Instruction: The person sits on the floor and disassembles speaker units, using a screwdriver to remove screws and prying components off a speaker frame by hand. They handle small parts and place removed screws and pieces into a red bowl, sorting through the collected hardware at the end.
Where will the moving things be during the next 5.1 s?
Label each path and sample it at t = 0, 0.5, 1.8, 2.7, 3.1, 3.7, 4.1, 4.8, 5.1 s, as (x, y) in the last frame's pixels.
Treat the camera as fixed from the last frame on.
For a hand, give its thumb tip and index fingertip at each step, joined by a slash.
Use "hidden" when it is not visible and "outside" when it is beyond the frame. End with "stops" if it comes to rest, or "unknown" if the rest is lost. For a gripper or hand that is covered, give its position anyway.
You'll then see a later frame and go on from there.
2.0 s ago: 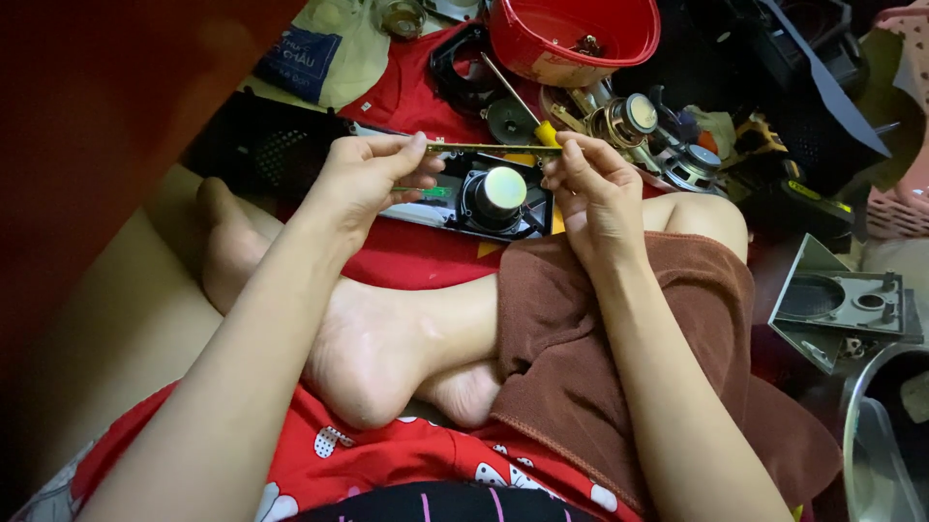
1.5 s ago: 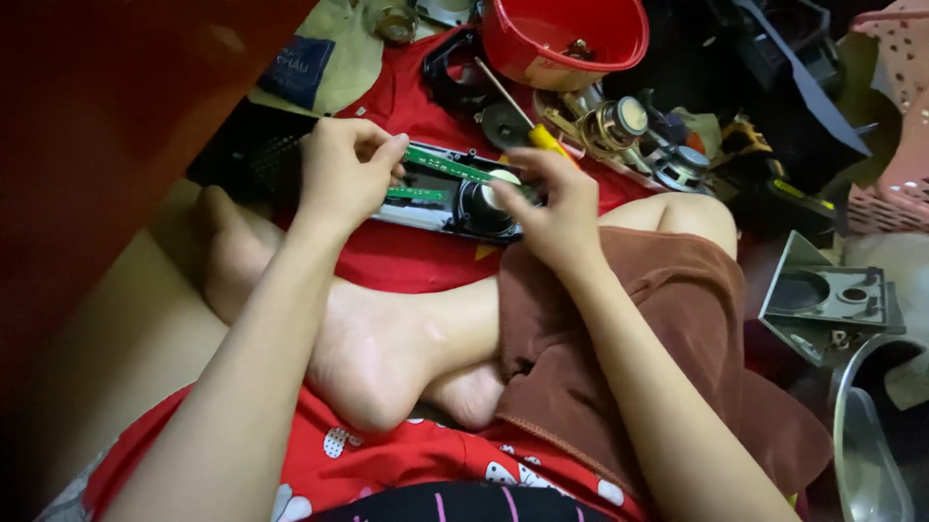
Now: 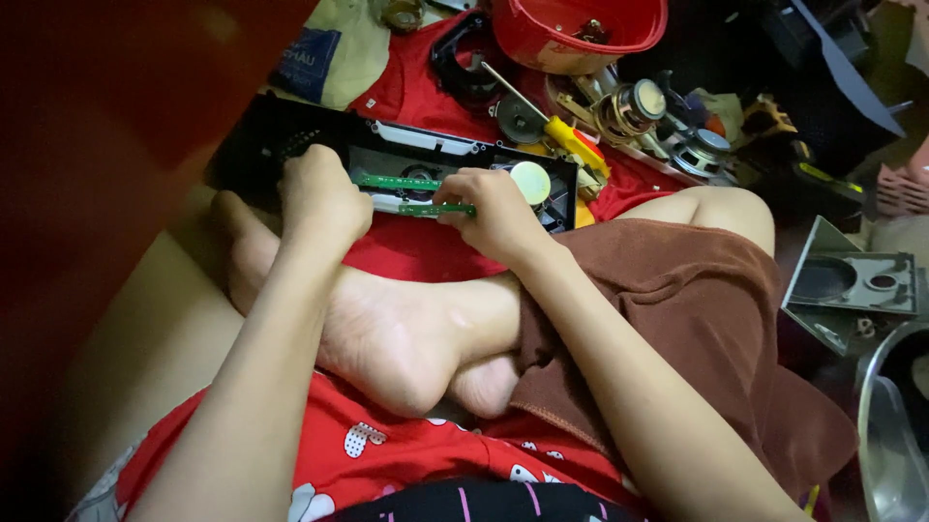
narrow green circuit board strip: (424, 209) (449, 212) (422, 204) (415, 213) (417, 213) (406, 214) (403, 209) (437, 213) (428, 206)
narrow green circuit board strip: (395, 183) (395, 183) (395, 183) (395, 183) (395, 183) (395, 183) (413, 180) (454, 164) (481, 188)
long black speaker housing: (406, 171) (424, 172) (428, 168) (407, 181) (408, 179) (404, 179) (399, 170) (416, 174) (418, 173)
left hand: (341, 193)/(326, 179) (363, 187)/(350, 179) (366, 174)/(358, 164) (355, 178)/(361, 161) (348, 163)/(355, 159) (350, 186)/(365, 169) (362, 184)/(356, 168) (410, 199)/(369, 155) (415, 166)/(371, 137)
right hand: (439, 218)/(441, 209) (462, 221)/(467, 211) (423, 205)/(425, 202) (488, 228)/(492, 208) (495, 225)/(497, 214) (482, 213)/(491, 199) (466, 177)/(456, 172) (492, 207)/(488, 185) (503, 222)/(477, 209)

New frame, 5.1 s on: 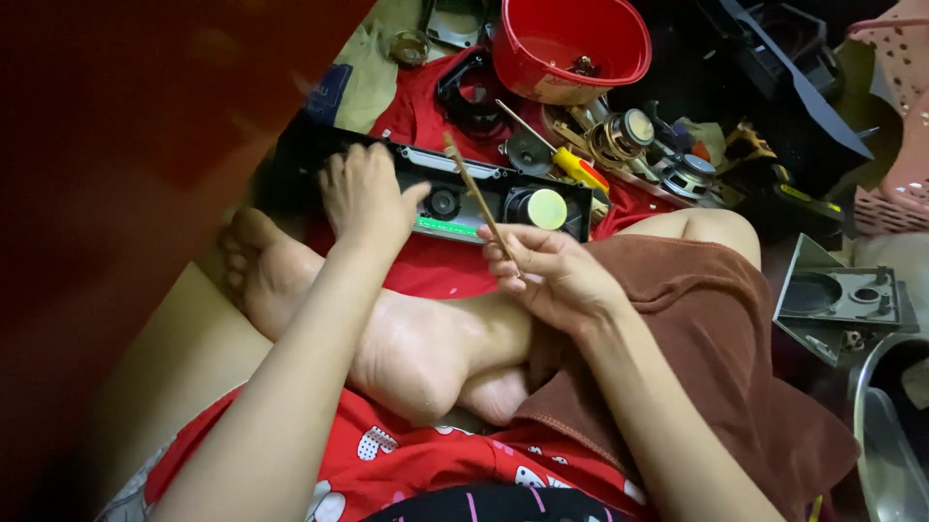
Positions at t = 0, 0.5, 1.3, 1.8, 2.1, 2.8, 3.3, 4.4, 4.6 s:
narrow green circuit board strip: (482, 206) (473, 197) (464, 208) (473, 203) (472, 212) (448, 172) (438, 152) (434, 158) (433, 159)
left hand: (421, 191)/(381, 165) (434, 121)/(446, 149) (450, 171)/(450, 179) (450, 171)/(452, 180) (437, 182)/(442, 183) (386, 158)/(387, 158) (374, 167)/(371, 163) (382, 173)/(379, 169) (385, 176)/(380, 170)
right hand: (503, 239)/(480, 228) (497, 233)/(475, 225) (475, 237)/(475, 238) (497, 234)/(500, 217) (487, 233)/(494, 213) (478, 186)/(482, 175) (455, 158)/(456, 150) (447, 165)/(449, 158) (445, 164)/(449, 157)

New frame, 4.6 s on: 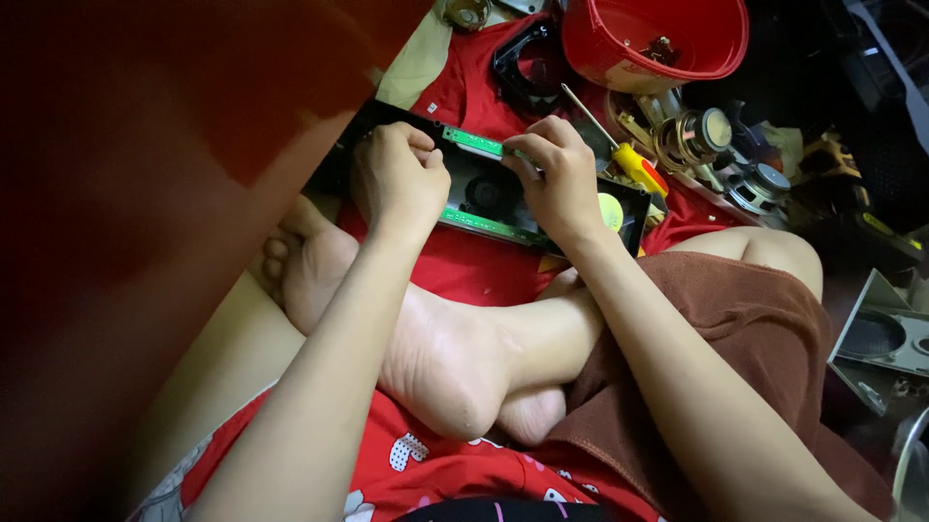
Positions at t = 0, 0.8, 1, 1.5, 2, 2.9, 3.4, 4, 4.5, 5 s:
narrow green circuit board strip: (493, 149) (498, 151) (501, 149) (504, 152) (511, 157) (507, 150) (478, 120) stops
left hand: (434, 159)/(429, 153) (483, 189)/(483, 144) (484, 191)/(481, 143) (484, 200)/(483, 144) (517, 215)/(510, 135) (520, 220)/(518, 142) (618, 173)/(630, 142) (688, 78)/(676, 63) (778, 23)/(745, 34) (752, 69)/(733, 71)
right hand: (501, 154)/(506, 147) (508, 173)/(515, 144) (548, 182)/(560, 159) (555, 179)/(559, 161) (547, 182)/(555, 167) (551, 183)/(562, 159) (671, 195)/(697, 176) (825, 199)/(804, 220) (840, 190)/(809, 216) (847, 184)/(820, 209)

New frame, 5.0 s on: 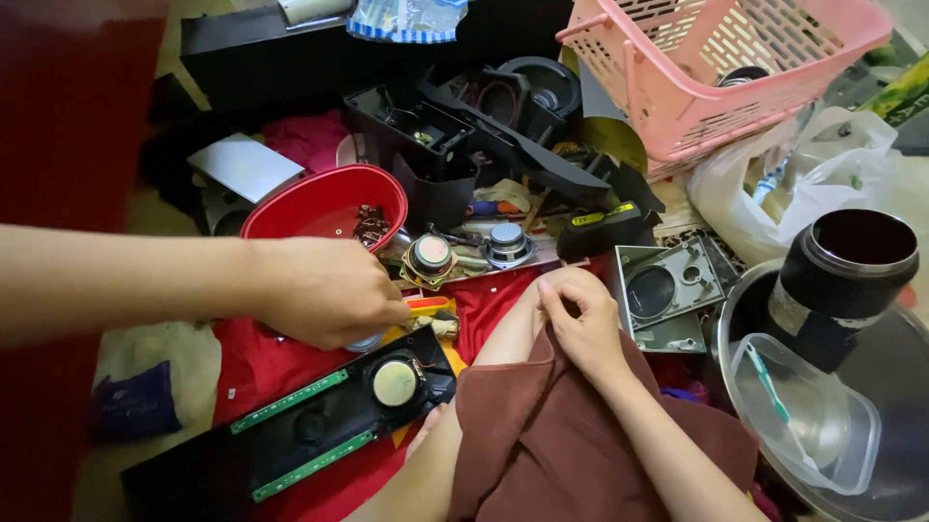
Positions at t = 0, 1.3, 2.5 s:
red plastic bowl of screws: (325, 218) outside outside
left hand: (382, 322)/(380, 319) outside outside
right hand: (536, 282)/(536, 307) (515, 379)/(440, 354) (422, 495)/(424, 448)

